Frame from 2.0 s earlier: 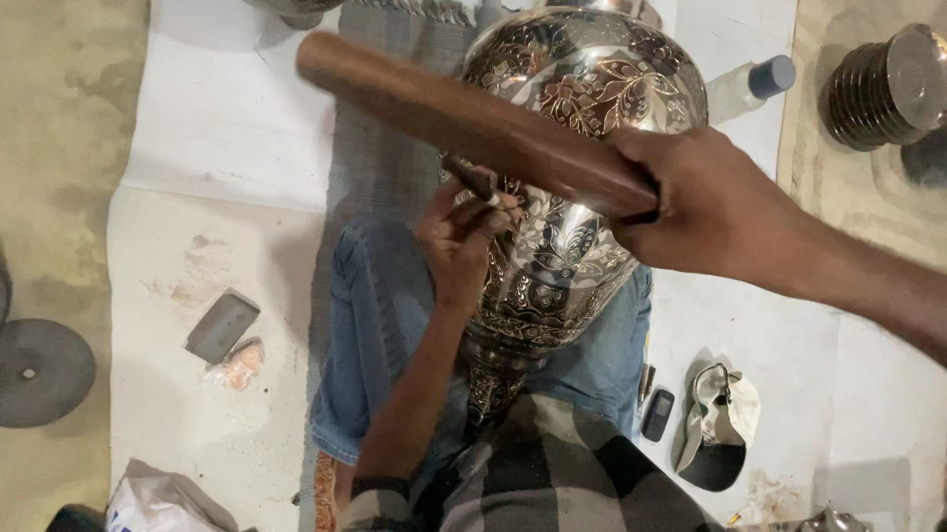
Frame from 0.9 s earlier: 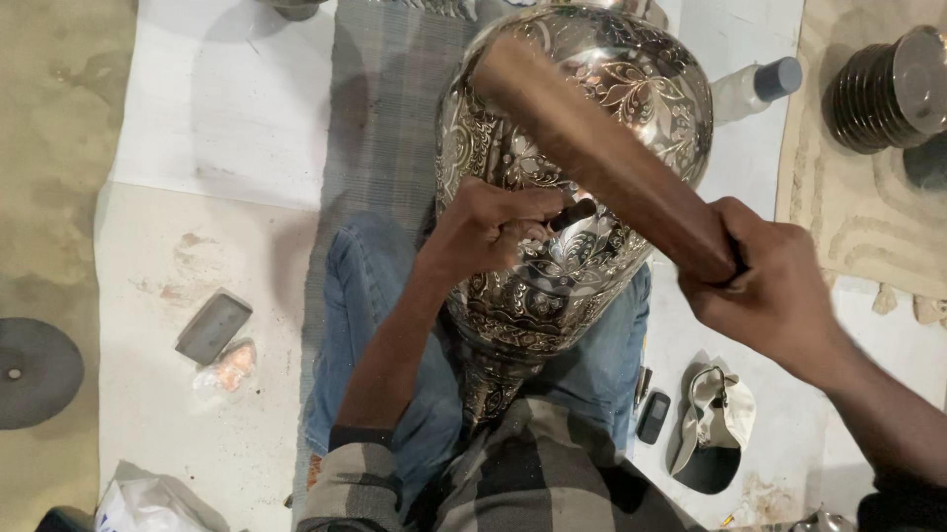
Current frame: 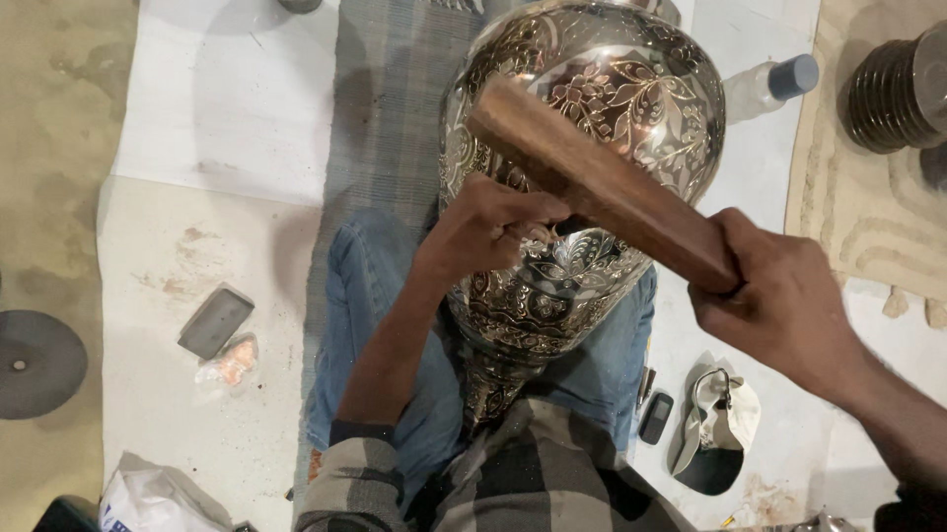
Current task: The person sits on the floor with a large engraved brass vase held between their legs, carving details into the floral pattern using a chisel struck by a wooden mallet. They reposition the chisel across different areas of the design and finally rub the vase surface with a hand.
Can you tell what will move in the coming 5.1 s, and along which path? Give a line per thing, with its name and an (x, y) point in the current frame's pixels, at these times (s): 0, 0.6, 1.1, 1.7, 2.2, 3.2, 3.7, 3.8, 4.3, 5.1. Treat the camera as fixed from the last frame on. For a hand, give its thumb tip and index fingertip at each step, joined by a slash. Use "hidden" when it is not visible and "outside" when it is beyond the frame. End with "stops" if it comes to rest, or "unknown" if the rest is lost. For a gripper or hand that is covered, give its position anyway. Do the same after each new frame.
wooden mallet stick: (607, 185) (612, 172) (702, 138) (633, 172) (566, 117) (419, 175) (444, 177) (452, 189) (382, 161) (465, 173)
small dark metal chisel: (565, 226) (564, 221) (576, 220) (549, 194) (475, 209) (468, 227) (466, 230) (475, 236) (472, 231) (468, 223)
left hand: (533, 208)/(574, 207) (541, 218)/(572, 202) (527, 216)/(570, 209) (525, 206)/(548, 185) (491, 222)/(481, 194) (472, 235)/(461, 214) (468, 239)/(471, 225) (476, 229)/(478, 222) (473, 231)/(471, 209) (470, 221)/(458, 197)
right hand: (694, 287)/(710, 252) (701, 294)/(714, 260) (689, 260)/(714, 247) (676, 292)/(694, 270) (647, 261)/(657, 206) (578, 200)/(546, 170) (600, 206)/(565, 172) (616, 209)/(576, 184) (594, 198)/(550, 151) (633, 225)/(623, 179)

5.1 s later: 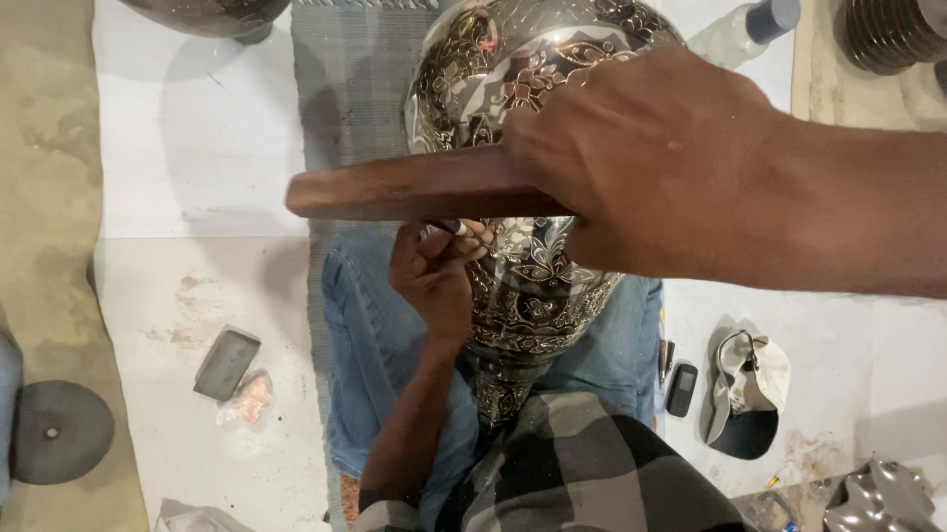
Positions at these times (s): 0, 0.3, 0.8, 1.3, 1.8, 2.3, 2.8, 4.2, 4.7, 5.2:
wooden mallet stick: (436, 185) (423, 158) (447, 154) (365, 137) (418, 164) (342, 128) (361, 138) (631, 129) (765, 57) (619, 107)
small dark metal chisel: (457, 228) (445, 206) (457, 206) (444, 199) (454, 207) (446, 200) (445, 199) (549, 200) (552, 184) (551, 183)
left hand: (459, 225)/(442, 203) (456, 215)/(449, 194) (462, 218)/(451, 188) (457, 214)/(450, 187) (454, 220)/(449, 180) (460, 209)/(453, 187) (460, 211)/(453, 186) (530, 200)/(554, 183) (525, 183)/(553, 170) (535, 192)/(554, 171)
right hand: (617, 210)/(600, 164) (607, 192)/(555, 110) (602, 184)/(607, 126) (537, 177)/(496, 94) (572, 180)/(551, 132) (546, 174)/(525, 109) (538, 173)/(515, 116) (670, 250)/(702, 227) (684, 231)/(707, 193) (686, 224)/(720, 201)

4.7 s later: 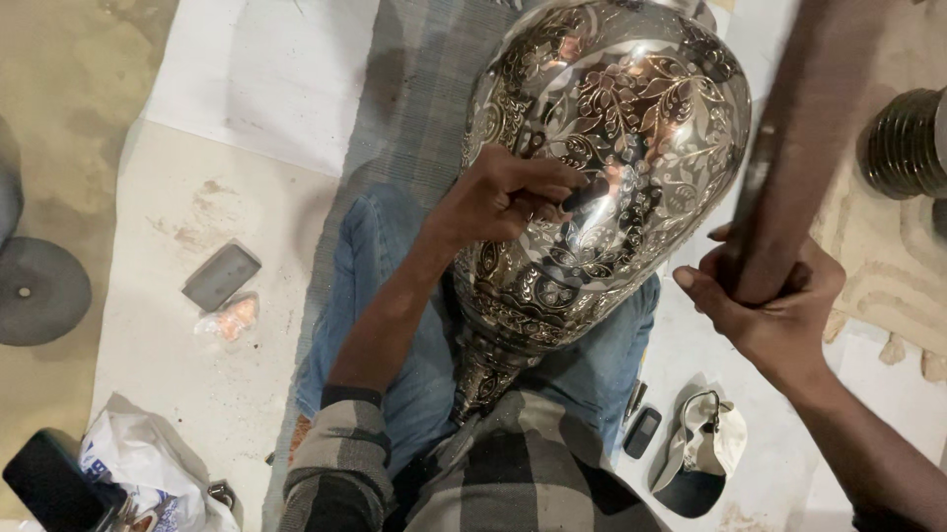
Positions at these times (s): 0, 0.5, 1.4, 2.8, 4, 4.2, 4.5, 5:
wooden mallet stick: (806, 133) (664, 143) (624, 172) (799, 87) (618, 95) (593, 113) (604, 135) (591, 95)
small dark metal chisel: (582, 197) (581, 196) (577, 206) (557, 167) (565, 174) (567, 174) (563, 177) (520, 141)
left hand: (556, 189)/(588, 182) (563, 201)/(588, 184) (553, 195)/(592, 187) (550, 174)/(568, 149) (554, 179)/(574, 147) (552, 181)/(573, 151) (554, 178)/(569, 166) (529, 171)/(526, 131)
right hand: (692, 272)/(721, 244) (695, 267)/(732, 253) (697, 283)/(717, 252) (693, 204)/(720, 171) (709, 236)/(737, 194) (713, 243)/(729, 199) (730, 252)/(734, 207) (680, 214)/(688, 166)

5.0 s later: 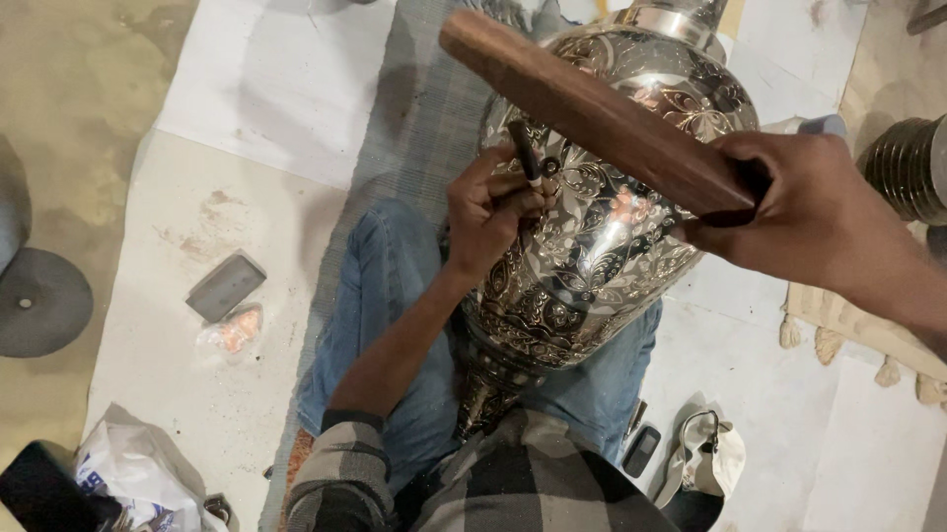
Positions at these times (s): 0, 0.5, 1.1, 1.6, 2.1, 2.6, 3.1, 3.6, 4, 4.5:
wooden mallet stick: (599, 118) (535, 93) (509, 121) (467, 76) (480, 39) (545, 83) (609, 73) (574, 79) (560, 125) (578, 88)
small dark metal chisel: (527, 160) (526, 166) (519, 178) (509, 172) (509, 180) (546, 177) (544, 172) (549, 173) stops
left hand: (535, 189)/(533, 150) (528, 193)/(522, 154) (523, 196)/(525, 169) (514, 192)/(516, 159) (513, 200)/(519, 169) (528, 183)/(549, 177) (535, 184)/(549, 154) (539, 182)/(555, 154) (526, 182)/(558, 154) (526, 186)/(554, 163)
right hand: (686, 237)/(694, 190) (702, 165)/(696, 123) (623, 179)/(610, 111) (616, 169)/(616, 109) (635, 170)/(627, 128) (683, 194)/(675, 141) (682, 210)/(699, 167) (677, 232)/(699, 187) (694, 240)/(709, 206) (689, 233)/(718, 194)

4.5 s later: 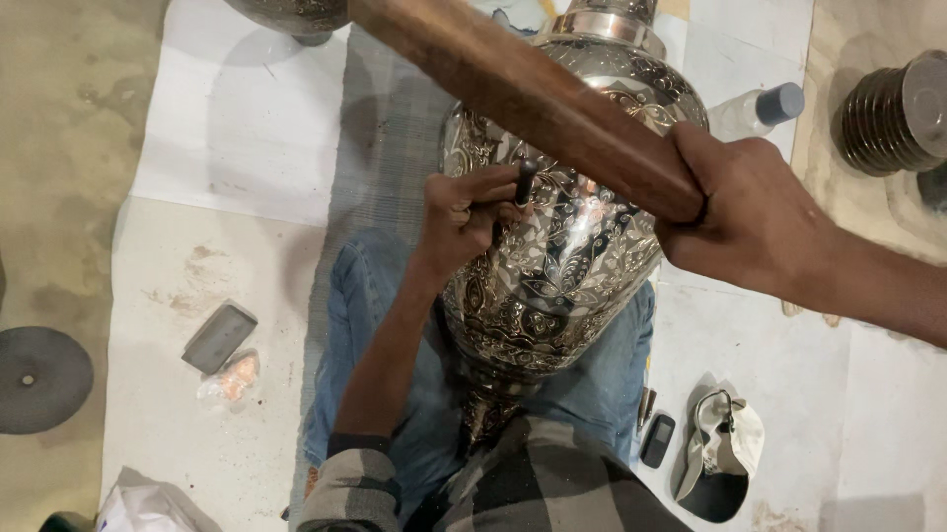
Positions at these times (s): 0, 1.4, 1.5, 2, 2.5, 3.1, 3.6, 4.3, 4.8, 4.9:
wooden mallet stick: (530, 98) (567, 155) (574, 109) (564, 138) (563, 157) (664, 111) (713, 244) (683, 322) (717, 308) (720, 308)
small dark metal chisel: (524, 185) (540, 198) (543, 191) (543, 193) (540, 202) (548, 200) (361, 226) (614, 205) (636, 266) (639, 268)
left hand: (501, 196)/(523, 170) (514, 195)/(542, 177) (519, 201)/(541, 175) (519, 198)/(543, 176) (510, 198)/(545, 179) (525, 205)/(547, 189) (383, 226)/(366, 211) (575, 217)/(614, 197) (587, 236)/(638, 250) (590, 240)/(640, 253)
right hand: (661, 222)/(683, 180) (703, 248)/(702, 201) (686, 243)/(697, 188) (693, 254)/(698, 201) (694, 259)/(707, 215) (683, 228)/(722, 200) (630, 330)/(648, 317) (595, 374)/(608, 367) (628, 380)/(646, 363) (637, 378)/(658, 359)

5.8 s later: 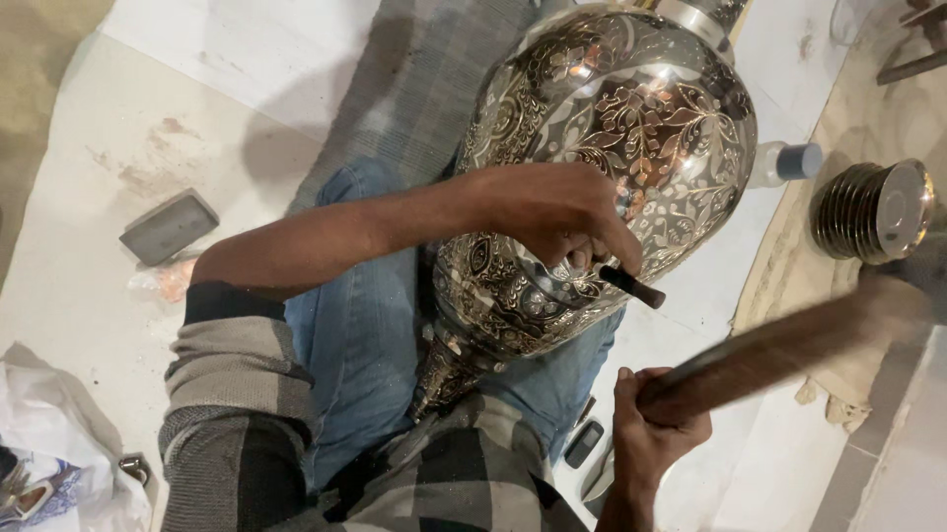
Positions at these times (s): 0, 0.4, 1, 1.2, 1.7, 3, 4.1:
wooden mallet stick: (769, 355) (728, 329) (687, 313) (692, 309) (709, 327) (733, 332) (762, 365)
small dark metal chisel: (627, 285) (625, 287) (622, 292) (625, 293) (632, 213) (625, 278) (633, 290)
left hand: (596, 252)/(633, 276) (592, 262)/(618, 274) (590, 254)/(624, 279) (587, 259)/(611, 277) (582, 212)/(629, 204) (599, 237)/(633, 268) (601, 247)/(626, 267)
right hand: (625, 373)/(646, 370) (621, 369)/(637, 370) (620, 368)/(643, 363) (618, 373)/(640, 363) (585, 385)/(607, 373) (617, 364)/(635, 365) (627, 361)/(647, 361)

